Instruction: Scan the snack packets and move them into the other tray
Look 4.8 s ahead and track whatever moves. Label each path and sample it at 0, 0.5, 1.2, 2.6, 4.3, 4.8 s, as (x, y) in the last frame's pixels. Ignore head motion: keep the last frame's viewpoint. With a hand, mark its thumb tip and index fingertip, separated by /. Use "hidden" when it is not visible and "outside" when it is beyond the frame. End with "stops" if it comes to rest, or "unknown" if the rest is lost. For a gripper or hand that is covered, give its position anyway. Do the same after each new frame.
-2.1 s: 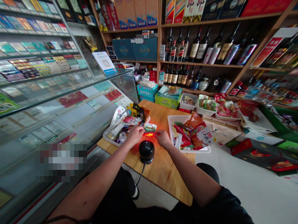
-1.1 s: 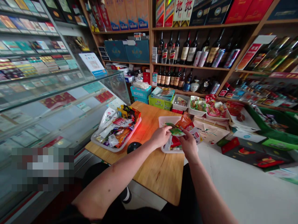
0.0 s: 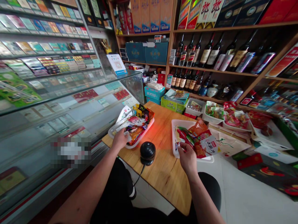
clear packet with orange snack: (132, 131) (129, 131) (136, 115) (158, 124) (153, 123) (154, 126)
left hand: (127, 134)/(127, 129) (126, 133)/(125, 134) (125, 121)/(125, 123) (142, 129)/(144, 125) (142, 133)/(144, 134) (144, 136)/(143, 139)
right hand: (179, 146)/(180, 144) (165, 146)/(166, 144) (142, 119)/(139, 122) (153, 125)/(156, 123) (146, 129)/(152, 129) unknown

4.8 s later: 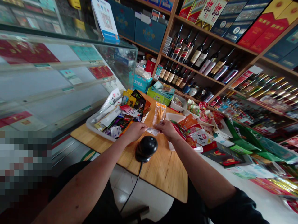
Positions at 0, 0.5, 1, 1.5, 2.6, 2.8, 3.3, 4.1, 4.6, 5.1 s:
clear packet with orange snack: (158, 118) (158, 119) (168, 117) (188, 123) (190, 134) stops
slim white snack packet: (110, 116) (110, 116) (110, 116) (110, 116) (114, 111) (113, 108) (117, 132) (154, 150) (157, 142) (161, 133)
left hand: (147, 129)/(146, 133) (145, 130)/(145, 135) (150, 127)/(152, 126) (150, 128)/(151, 127) (115, 116)/(111, 111) (118, 113)/(110, 108) (117, 133)/(120, 127) (161, 156)/(160, 148) (146, 137)/(146, 132) (151, 134)/(146, 132)

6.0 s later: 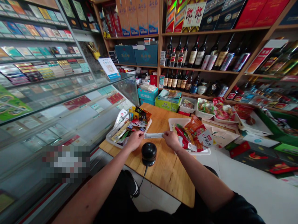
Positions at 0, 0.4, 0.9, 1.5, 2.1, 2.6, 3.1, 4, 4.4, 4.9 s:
slim white snack packet: (154, 136) (154, 136) (155, 136) (173, 137) (183, 143) (183, 146) stops
large white snack pouch: (121, 119) (121, 119) (121, 119) (121, 119) (121, 119) (121, 119) (121, 120) (108, 129) (112, 136) (120, 146)
left hand: (145, 135)/(145, 138) (146, 135)/(146, 137) (147, 135)/(147, 136) (167, 132)/(166, 134) (184, 136)/(185, 133) (162, 140)/(162, 138) (117, 132)/(116, 130) (97, 122)/(97, 123) (97, 124)/(95, 124) (116, 125)/(115, 125)
right hand: (164, 135)/(163, 137) (164, 136)/(163, 138) (165, 136)/(164, 137) (183, 142)/(183, 143) (188, 152)/(188, 149) (184, 155)/(183, 153) (179, 153)/(179, 154) (148, 145)/(146, 148) (137, 144)/(135, 138) (136, 145)/(139, 150)

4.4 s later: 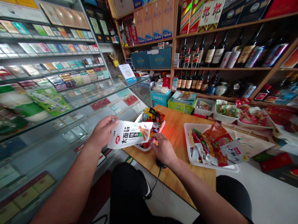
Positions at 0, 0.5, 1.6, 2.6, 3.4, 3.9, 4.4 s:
large white snack pouch: (130, 134) (137, 144) (152, 119) (155, 120) (165, 125) (169, 127) (182, 117)
left hand: (120, 122)/(118, 122) (136, 123)/(135, 123) (159, 132)/(158, 126) (152, 124)/(154, 120) (160, 130)/(159, 135) (164, 132)/(163, 134) (175, 123)/(175, 125)
right hand: (153, 143)/(151, 137) (153, 144)/(156, 149) (157, 140)/(152, 134) (164, 127)/(164, 128) (176, 130)/(175, 132) (178, 133)/(178, 135) (192, 123)/(190, 124)

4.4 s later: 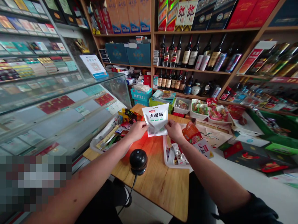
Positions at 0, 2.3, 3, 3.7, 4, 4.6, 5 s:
large white snack pouch: (156, 119) (184, 121) stops
left hand: (149, 126)/(150, 129) (177, 121)/(176, 122) (178, 122)/(177, 120) (151, 132)/(150, 127) (99, 167)/(101, 167) (93, 189)/(92, 182) (92, 189)/(91, 182)

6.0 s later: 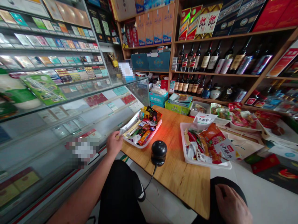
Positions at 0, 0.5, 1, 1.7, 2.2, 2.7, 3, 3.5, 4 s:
large white snack pouch: (131, 123) (134, 120) (129, 113) (157, 128) (168, 124) (166, 122) (155, 120) (149, 117) (159, 114)
left hand: (122, 135)/(120, 132) (128, 126)/(128, 126) (127, 122)/(126, 121) (158, 144)/(160, 145) (151, 145)/(156, 144) (159, 146)/(156, 134) (163, 141)/(159, 125) (153, 132)/(151, 122) (156, 129)/(156, 130)
right hand: (217, 188)/(218, 188) (220, 190)/(221, 190) (214, 179)/(215, 180) (160, 143)/(159, 144) (168, 136)/(167, 136) (169, 131)/(170, 134) (156, 135)/(156, 138) (163, 131)/(162, 130) (171, 129)/(172, 131)

